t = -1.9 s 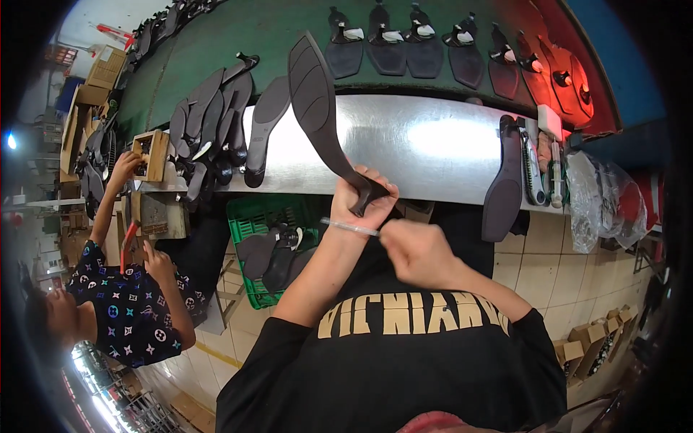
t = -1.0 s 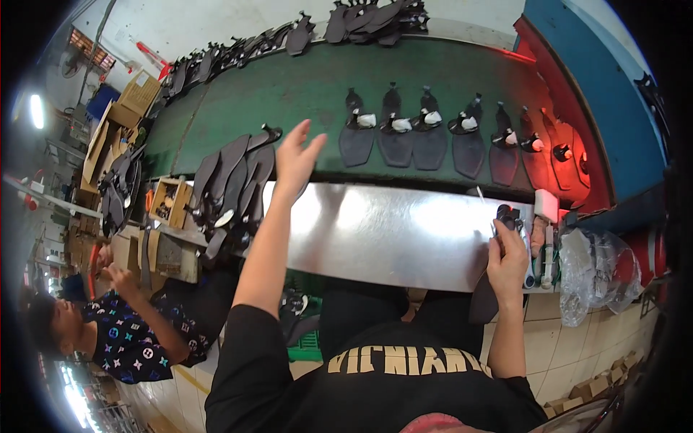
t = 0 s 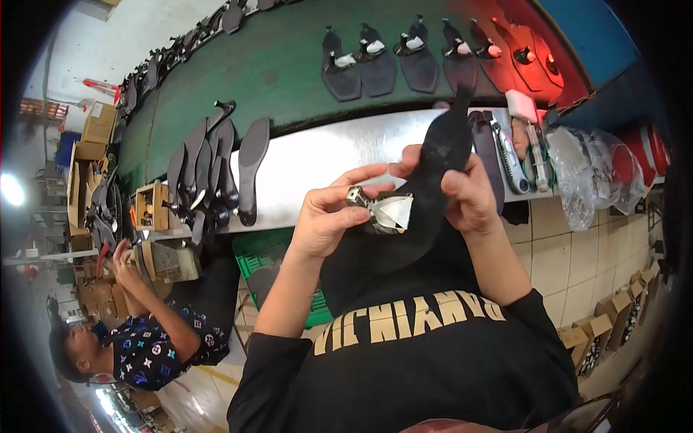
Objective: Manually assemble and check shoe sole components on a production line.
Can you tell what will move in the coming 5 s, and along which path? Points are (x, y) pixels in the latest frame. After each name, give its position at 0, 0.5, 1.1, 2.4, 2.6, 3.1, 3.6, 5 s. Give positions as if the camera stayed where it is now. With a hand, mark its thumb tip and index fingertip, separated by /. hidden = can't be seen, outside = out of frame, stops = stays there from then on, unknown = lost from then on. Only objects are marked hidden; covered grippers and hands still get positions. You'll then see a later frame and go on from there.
black flat shoe sole: (435, 179) (423, 223) (408, 228) (399, 241) (401, 245) (398, 238) (397, 242) (389, 252)
black kitten heel: (383, 210) (364, 219) (356, 215) (366, 234) (375, 239) (378, 223) (373, 223) (365, 253)
left hand: (368, 215)/(375, 193) (347, 221)/(348, 194) (350, 228)/(345, 200) (355, 246)/(359, 221) (358, 250)/(369, 227) (362, 231)/(372, 205) (363, 233)/(368, 205) (367, 238)/(374, 235)
right hand: (444, 181)/(417, 150) (406, 251)/(410, 199) (406, 248)/(399, 214) (404, 248)/(388, 221) (401, 251)/(387, 223) (399, 243)/(392, 234) (394, 257)/(388, 239) (392, 244)/(394, 236)

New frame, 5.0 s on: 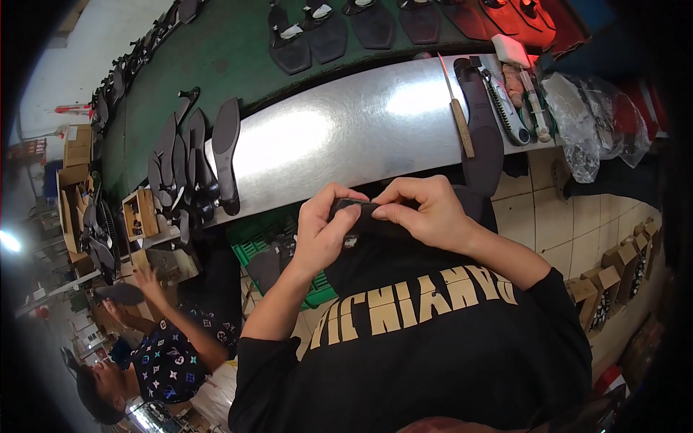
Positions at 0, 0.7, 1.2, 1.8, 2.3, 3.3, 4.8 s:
thin knife with wooden handle: (458, 114) (442, 103) (373, 187) (364, 185) (350, 206) (404, 121) (466, 106)
black flat shoe sole: (384, 216) (341, 141) (380, 95) (402, 121) (403, 129) (136, 162) hidden
black kitten heel: (351, 227) (305, 212) (346, 187) (336, 191) (318, 199) (147, 210) hidden
black flat shoe sole: (288, 48) (288, 48) (288, 48) (288, 48) (288, 48) (288, 48) (406, 135)
black kitten heel: (286, 34) (286, 34) (286, 34) (286, 34) (286, 34) (286, 34) (349, 170)
left hand: (354, 209)/(361, 203) (298, 199)/(303, 183) (336, 150)/(352, 151) (285, 169)/(338, 168) (251, 185)/(316, 179) (110, 230)/(133, 205) (345, 174)/(340, 147)
right hand: (382, 212)/(383, 203) (442, 111)/(440, 90) (393, 193)/(375, 156) (379, 194)/(364, 172) (374, 211)/(366, 209) (416, 128)/(415, 134) (411, 171)/(433, 141)

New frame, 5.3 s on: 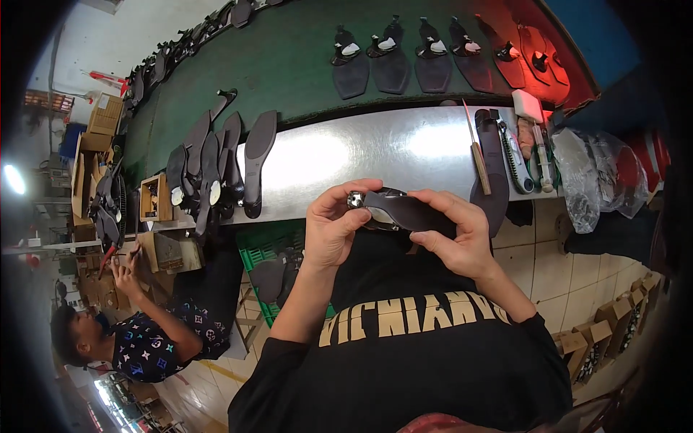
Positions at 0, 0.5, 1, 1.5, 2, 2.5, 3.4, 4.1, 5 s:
black flat shoe sole: (412, 212) (411, 216) (411, 218) (412, 219) (409, 222) (404, 228) (403, 227) (402, 233) (393, 234)
black kitten heel: (368, 204) (369, 205) (368, 205) (367, 205) (367, 209) (369, 216) (382, 211) (382, 213) (378, 230)
left hand: (366, 216)/(364, 189) (369, 220)/(366, 191) (367, 218)/(366, 191) (367, 219)/(366, 192) (368, 222)/(368, 193) (369, 229)/(372, 197) (371, 222)/(386, 193) (377, 221)/(387, 194) (378, 216)/(394, 210)
right hand: (417, 236)/(413, 193) (415, 238)/(411, 198) (420, 236)/(413, 199) (420, 239)/(411, 200) (418, 235)/(410, 200) (417, 238)/(405, 202) (410, 233)/(404, 220) (403, 249)/(405, 230) (408, 230)/(419, 225)

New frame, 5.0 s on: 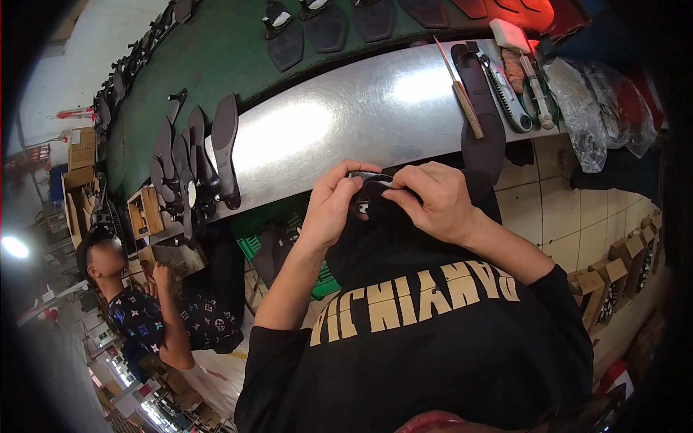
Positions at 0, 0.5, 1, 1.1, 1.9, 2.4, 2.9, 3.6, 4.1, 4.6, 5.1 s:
thin knife with wooden handle: (462, 94) (462, 94) (456, 72) (448, 72) (359, 177) (366, 173) (358, 184) (341, 186) (353, 167) (383, 172) (416, 96)
black flat shoe sole: (384, 195) (384, 196) (325, 114) (331, 126) (366, 104) (375, 122) (377, 134) (287, 101) (343, 100) (279, 116) (143, 133)
black kitten heel: (362, 197) (364, 211) (277, 194) (301, 194) (340, 178) (335, 181) (319, 191) (332, 182) (354, 156) (373, 146) (172, 178)
left hand: (356, 182)/(375, 172) (371, 188)/(379, 184) (269, 175)/(274, 156) (291, 179)/(300, 164) (325, 147)/(342, 144) (300, 154)/(332, 156) (253, 186)/(320, 169) (304, 153)/(321, 162) (331, 145)/(345, 141) (366, 162)/(344, 124) (154, 177)/(164, 158)
right hand: (393, 193)/(403, 186) (394, 193)/(401, 183) (456, 84)/(455, 63) (450, 100)/(447, 74) (380, 192)/(365, 147) (383, 183)/(366, 160) (381, 193)/(371, 185) (367, 196)/(371, 197) (368, 177)/(352, 142) (387, 166)/(370, 137) (431, 109)/(409, 91)

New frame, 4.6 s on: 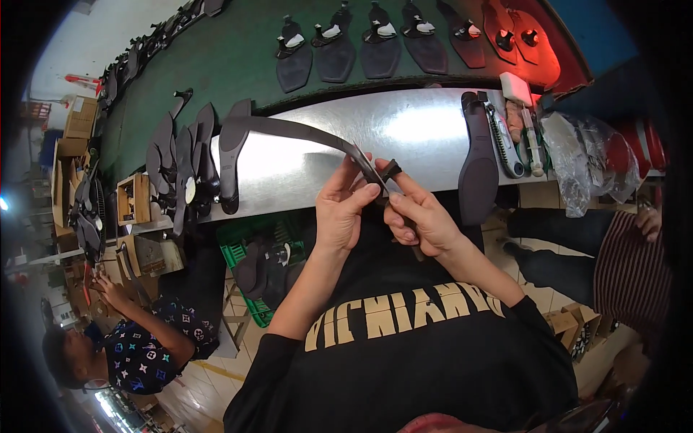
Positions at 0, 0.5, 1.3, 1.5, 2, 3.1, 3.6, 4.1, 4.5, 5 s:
thin knife with wooden handle: (390, 200) (429, 135) (459, 120) (452, 139) stops
black flat shoe sole: (298, 131) (155, 118) hidden hidden hidden hidden hidden hidden hidden hidden
black kitten heel: (381, 175) (175, 171) hidden hidden hidden hidden hidden hidden hidden hidden
black flat shoe sole: (292, 63) (292, 63) (292, 63) (292, 63) (366, 154) (397, 203) (395, 209) (392, 222) stops
black kitten heel: (290, 43) (290, 43) (292, 53) (296, 50) (378, 183) (358, 189) (359, 197) (370, 211) (377, 198) (374, 198)
left hand: (373, 189)/(357, 151) (158, 165)/(170, 148) (289, 50)/(279, 48) (300, 58)/(291, 51) (356, 195)/(355, 173) (356, 199)/(354, 174) (358, 209)/(358, 182) (355, 227)/(369, 196) (360, 209)/(373, 178) (363, 210)/(372, 181)
right hand: (393, 196)/(379, 166) (439, 149)/(420, 129) (458, 148)/(460, 126) (452, 146)/(455, 125) (428, 162)/(422, 143) (404, 220)/(398, 185) (406, 221)/(395, 191) (399, 226)/(391, 196) (399, 215)/(394, 197) (393, 233)/(391, 215)

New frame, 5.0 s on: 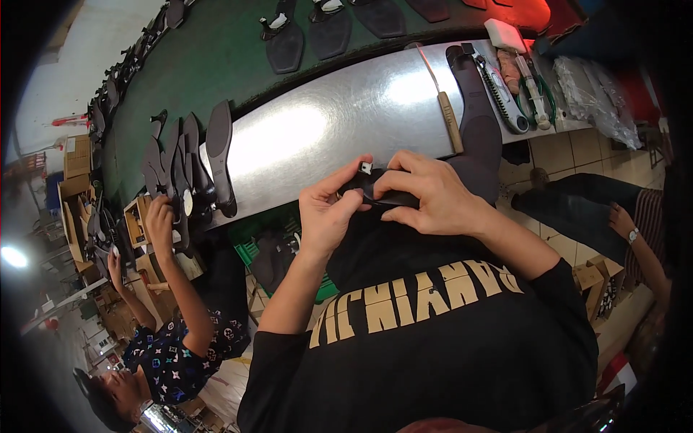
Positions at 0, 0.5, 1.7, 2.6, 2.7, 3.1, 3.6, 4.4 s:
thin knife with wooden handle: (446, 106) (446, 106) (446, 106) (415, 80) (410, 86) (363, 187) (360, 194) (349, 187)
black flat shoe sole: (395, 192) (391, 189) (358, 206) (314, 118) (308, 102) (366, 96) (400, 111) (257, 140)
black kitten heel: (365, 179) (360, 182) (337, 234) (305, 194) (307, 190) (338, 188) (334, 188) (327, 196)
left hand: (357, 192)/(361, 160) (350, 189)/(358, 156) (342, 203)/(346, 201) (295, 169)/(311, 161) (292, 163)/(307, 153) (325, 150)/(344, 151) (286, 163)/(331, 166) (280, 168)/(311, 175)
right hand: (392, 213)/(386, 194) (391, 211)/(387, 197) (370, 215)/(374, 211) (426, 101)/(425, 87) (436, 122)/(423, 93) (384, 200)/(366, 160) (377, 207)/(362, 173) (371, 200)/(370, 192)

